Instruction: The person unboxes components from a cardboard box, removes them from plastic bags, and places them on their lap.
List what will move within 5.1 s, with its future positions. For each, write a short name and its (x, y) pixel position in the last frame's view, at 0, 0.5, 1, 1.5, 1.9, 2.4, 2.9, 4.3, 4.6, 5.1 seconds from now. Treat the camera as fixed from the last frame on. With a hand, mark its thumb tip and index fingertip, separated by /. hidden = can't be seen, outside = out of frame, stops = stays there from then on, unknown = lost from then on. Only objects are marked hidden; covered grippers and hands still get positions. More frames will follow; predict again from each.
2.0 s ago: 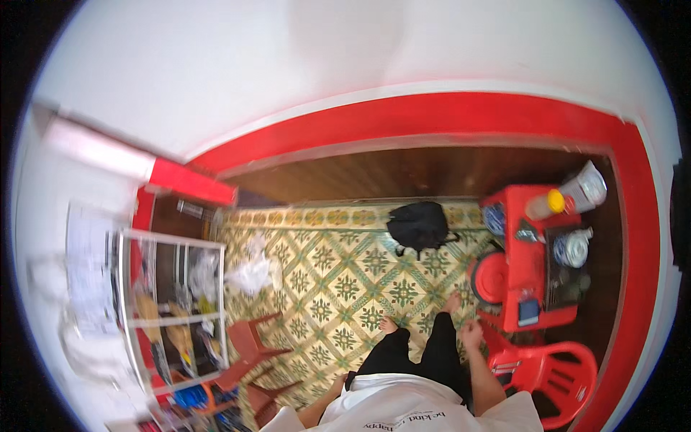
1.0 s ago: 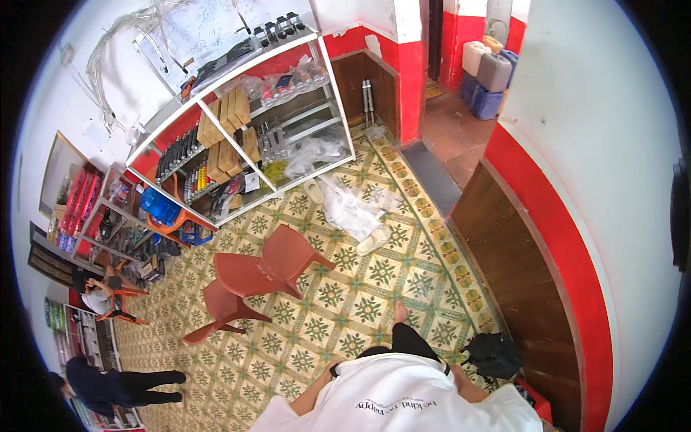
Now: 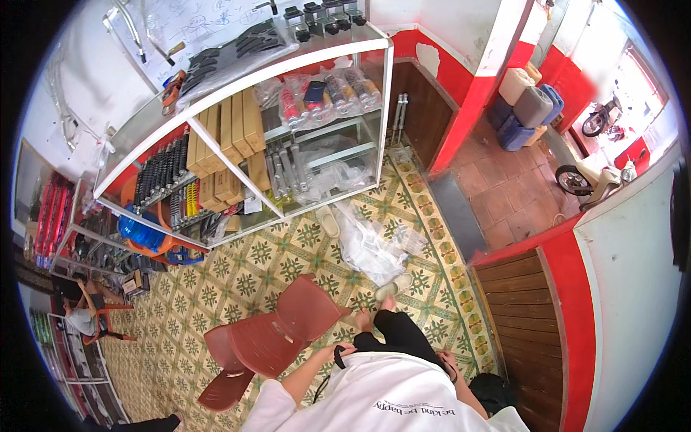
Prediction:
left hand: (357, 350)/(354, 354) (347, 312)/(347, 320) (331, 275)/(325, 283) (307, 238)/(300, 244) (292, 239)/(282, 239) (302, 259)/(302, 258) (276, 235)/(277, 239) (294, 264)/(298, 267) (288, 268)/(293, 271) (308, 262)/(312, 266)
right hand: (437, 350)/(434, 351) (428, 324)/(425, 324) (414, 295)/(409, 303) (383, 290)/(387, 292) (360, 315)/(362, 316) (359, 310)/(358, 309) (380, 292)/(387, 293) (392, 276)/(396, 281) (394, 279)/(398, 283) (392, 284)/(399, 286)

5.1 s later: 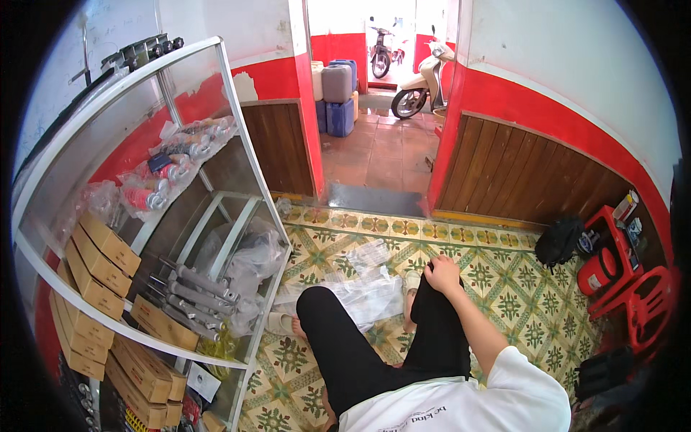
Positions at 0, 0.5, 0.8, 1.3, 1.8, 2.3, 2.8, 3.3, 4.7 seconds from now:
left hand: (328, 373)/(336, 371) (311, 383)/(318, 379) (300, 366)/(303, 363) (305, 367)/(308, 363) (303, 367)/(306, 362) (293, 365)/(295, 360) (348, 278)/(345, 265) (344, 293)/(339, 265) (372, 341)/(357, 331)
right hand: (429, 268)/(434, 264) (431, 268)/(436, 257) (434, 271)/(439, 259) (435, 274)/(440, 260) (436, 273)/(440, 261) (434, 290)/(440, 270) (410, 315)/(409, 301) (398, 329)/(396, 318) (397, 284)/(391, 290)

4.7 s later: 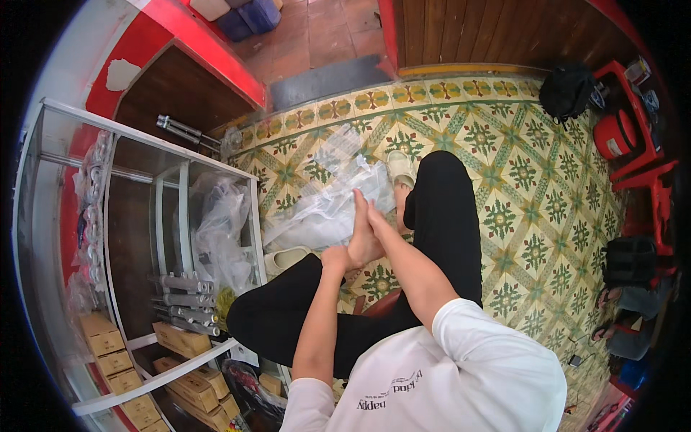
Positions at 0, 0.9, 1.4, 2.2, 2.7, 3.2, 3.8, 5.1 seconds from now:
left hand: (362, 269)/(343, 259) (349, 247)/(338, 241) (289, 197)/(310, 191) (353, 231)/(340, 240) (352, 241)/(337, 245) (347, 238)/(334, 233) (323, 241)/(320, 234) (349, 204)/(354, 203)
right hand: (370, 186)/(367, 193) (391, 122)/(343, 117) (325, 164)/(298, 174) (330, 185)/(332, 185) (344, 152)/(318, 161) (331, 224)/(348, 216) (306, 238)/(316, 238) (374, 194)/(374, 184)

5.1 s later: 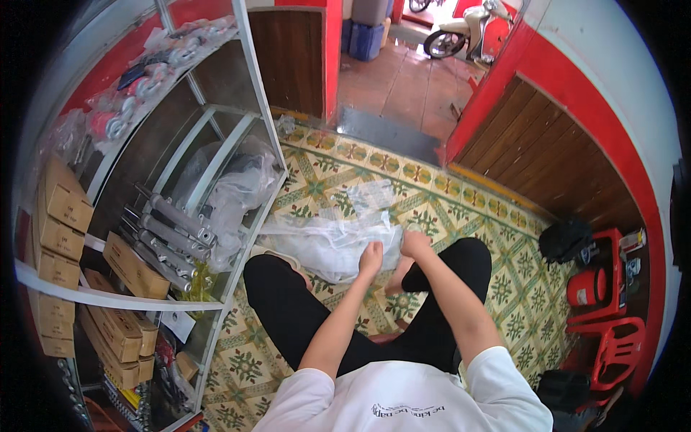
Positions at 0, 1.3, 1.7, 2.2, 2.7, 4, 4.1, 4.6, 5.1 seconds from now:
left hand: (379, 243)/(379, 244) (324, 259)/(328, 260) (319, 255)/(330, 257) (285, 222)/(307, 190) (378, 222)/(391, 226) (332, 224)/(377, 202) (378, 244)/(386, 212) (344, 240)/(376, 235) (273, 245)/(261, 227)
right hand: (403, 246)/(405, 239) (373, 284)/(392, 274) (374, 282)/(391, 275) (388, 283)/(401, 275) (387, 235)/(382, 218) (390, 227)/(377, 226) (387, 227)/(365, 228) (358, 268)/(352, 239) (360, 255)/(358, 223)

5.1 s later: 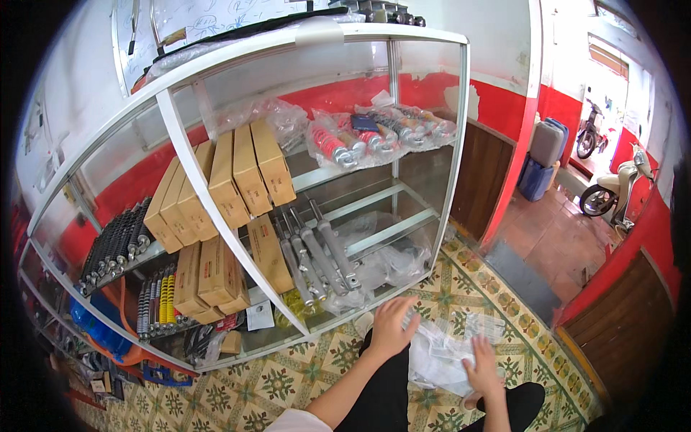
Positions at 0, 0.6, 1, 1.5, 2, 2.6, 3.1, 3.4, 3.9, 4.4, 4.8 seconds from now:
dark blue smartphone: (364, 123) (364, 123) (364, 123) (364, 123) (358, 126) (350, 126) (354, 123) (357, 123) (352, 127) (369, 130) (369, 125)
left hand: (415, 320)/(414, 303) (408, 338)/(402, 329) (401, 335)/(394, 324) (401, 241)/(398, 229) (364, 111)/(343, 111) (356, 132)/(339, 114) (362, 124)/(339, 106) (365, 125)/(340, 108) (366, 133)/(333, 109) (382, 128)/(351, 106) (364, 118)/(350, 108)
right hand: (460, 365)/(473, 341) (504, 377)/(518, 380) (498, 377)/(510, 381) (500, 377)/(512, 379) (509, 378)/(516, 380) (508, 380)/(517, 377) (508, 375)/(516, 375) stops

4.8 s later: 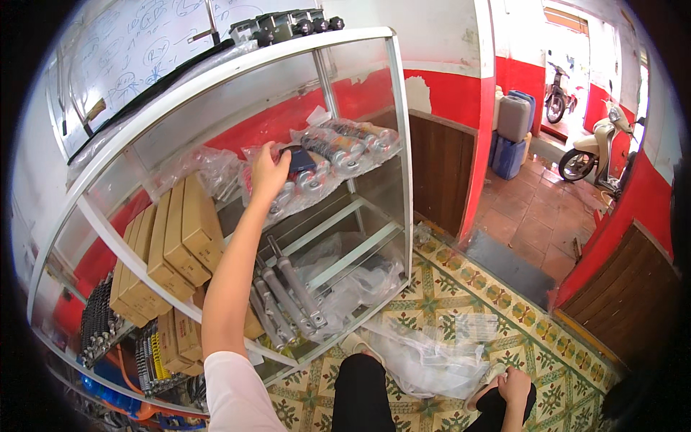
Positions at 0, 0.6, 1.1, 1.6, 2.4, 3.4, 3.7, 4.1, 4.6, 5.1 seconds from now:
long brown cardboard box: (121, 283) (121, 283) (121, 283) (126, 281) (129, 316) (133, 313) (149, 331) (147, 362) (226, 411) (340, 381)
left hand: (288, 155)/(274, 145) (230, 335)/(220, 317) (126, 318)/(147, 315) (118, 285)/(143, 288) (111, 338)/(138, 332) (144, 323)/(151, 315) (160, 335)/(162, 320) (149, 375)/(150, 357) (224, 431)/(244, 431) (338, 420)/(337, 390)
right hand: (501, 379)/(509, 378) (502, 379)/(513, 375) (511, 376)/(521, 373) (508, 377)/(518, 375) (500, 376)/(509, 374) (498, 378)/(509, 377) (503, 377)/(516, 374) (502, 375)/(513, 373) (501, 377)/(510, 374) outside/(373, 399)

